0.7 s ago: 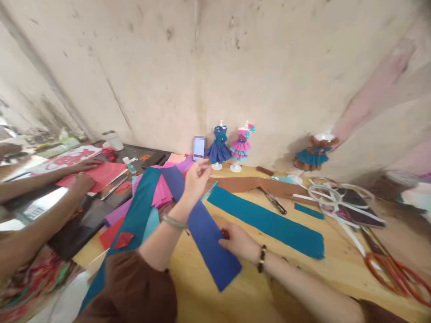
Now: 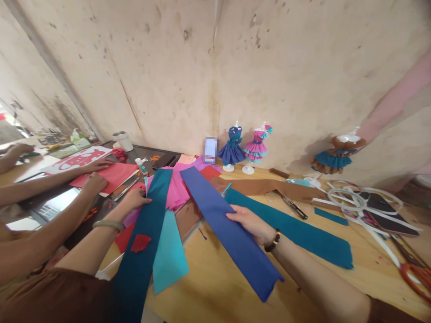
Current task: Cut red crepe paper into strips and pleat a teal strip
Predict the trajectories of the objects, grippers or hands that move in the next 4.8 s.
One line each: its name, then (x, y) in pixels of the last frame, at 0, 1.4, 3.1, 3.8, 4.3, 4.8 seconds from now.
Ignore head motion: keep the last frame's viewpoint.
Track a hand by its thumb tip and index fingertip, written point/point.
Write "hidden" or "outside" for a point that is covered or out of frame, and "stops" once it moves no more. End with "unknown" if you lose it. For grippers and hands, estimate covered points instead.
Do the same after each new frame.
dark blue crepe paper strip: (224, 224) (174, 234) (183, 227) (183, 227) (183, 227) hidden
long teal crepe paper strip: (145, 231) (154, 223) (158, 218) (167, 242) (178, 235) (179, 236)
right hand: (223, 216)/(217, 212) (194, 243)/(200, 252) (231, 236)/(228, 235) (187, 186)/(188, 188) (206, 178)/(207, 178) unknown

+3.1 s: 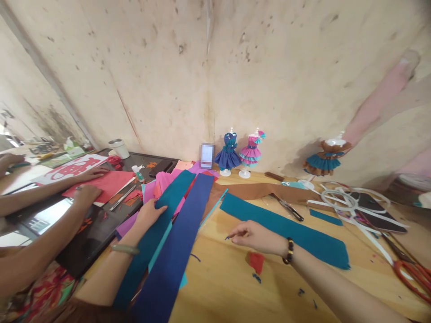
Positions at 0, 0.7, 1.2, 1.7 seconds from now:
long teal crepe paper strip: (156, 226) (166, 251) (177, 243) (178, 244)
left hand: (167, 205)/(160, 203) (174, 222)/(180, 210) (171, 239)/(171, 224) (173, 247)/(174, 226)
right hand: (231, 242)/(228, 241) (186, 192)/(186, 194) (204, 183)/(205, 184) unknown

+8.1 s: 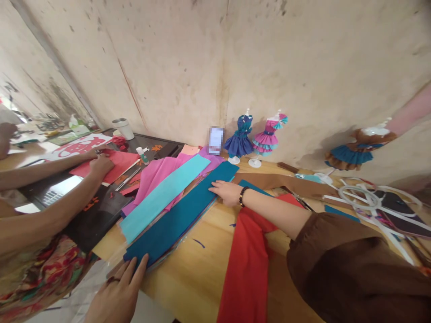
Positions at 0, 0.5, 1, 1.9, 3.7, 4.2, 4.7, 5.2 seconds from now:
long teal crepe paper strip: (183, 214) (176, 212) (162, 180) (166, 186) stops
long red crepe paper strip: (248, 260) (248, 260) (248, 260) (255, 254) (230, 223) (227, 228) (206, 226) (211, 233)
brown paper in clear plastic sleeve: (165, 220) hidden hidden (144, 238) stops
shorter teal crepe paper strip: hidden hidden hidden (297, 219) (297, 219) (297, 219) (296, 224) (287, 205)
right hand: (221, 200)/(208, 190) (219, 184)/(212, 184) (203, 161)/(193, 147) (302, 222)/(287, 210) (362, 193)/(362, 190) (292, 208)/(281, 200) (299, 213)/(296, 201) (296, 200)/(292, 201)

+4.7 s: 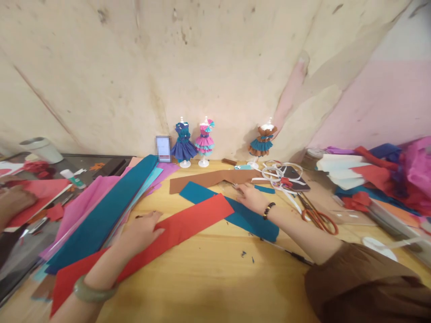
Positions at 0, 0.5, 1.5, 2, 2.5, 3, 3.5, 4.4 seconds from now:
long red crepe paper strip: (158, 239) (162, 245) (177, 238) stops
shorter teal crepe paper strip: (234, 210) (224, 196) (217, 173) (217, 174) (216, 174) (218, 173) (216, 175) (208, 178)
left hand: (160, 229)/(163, 217) (191, 220)/(185, 224) (193, 186)/(185, 177) (183, 183)/(186, 182) (198, 197)/(198, 184) (187, 179)/(189, 182) (190, 178)/(184, 167) unknown
right hand: (238, 199)/(236, 191) (233, 190)/(232, 191) (223, 172)/(223, 169) (222, 174)/(221, 171) unknown

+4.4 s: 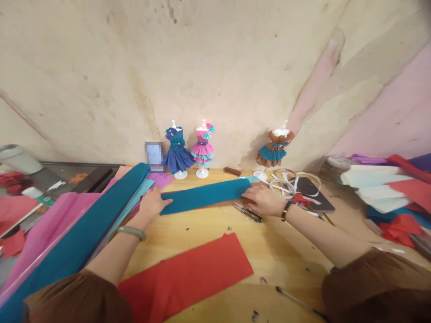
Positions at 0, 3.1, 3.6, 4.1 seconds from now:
shorter teal crepe paper strip: (207, 195) (201, 173) (204, 160) (182, 177)
brown crepe paper strip: hidden (195, 167) (196, 150) (162, 179)
right hand: (249, 203)/(241, 198) (251, 180)/(246, 176) (256, 171)/(254, 171) (256, 193)/(255, 187)

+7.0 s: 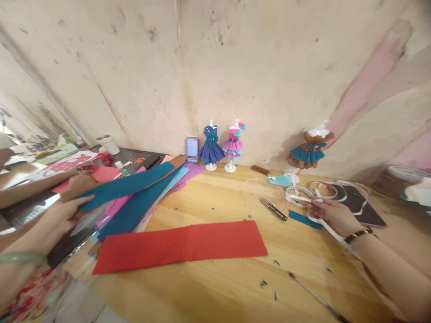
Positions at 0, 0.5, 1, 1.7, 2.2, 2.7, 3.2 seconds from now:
white tape roll: (302, 196) (301, 196) (305, 195) (303, 193) (298, 186) (315, 198) (329, 227)
right hand: (311, 204)/(310, 199) (313, 202)/(312, 198) (327, 193)/(328, 191) (295, 199)/(294, 200) (305, 193)/(302, 194) (335, 198)/(329, 205) (343, 217)/(338, 227)

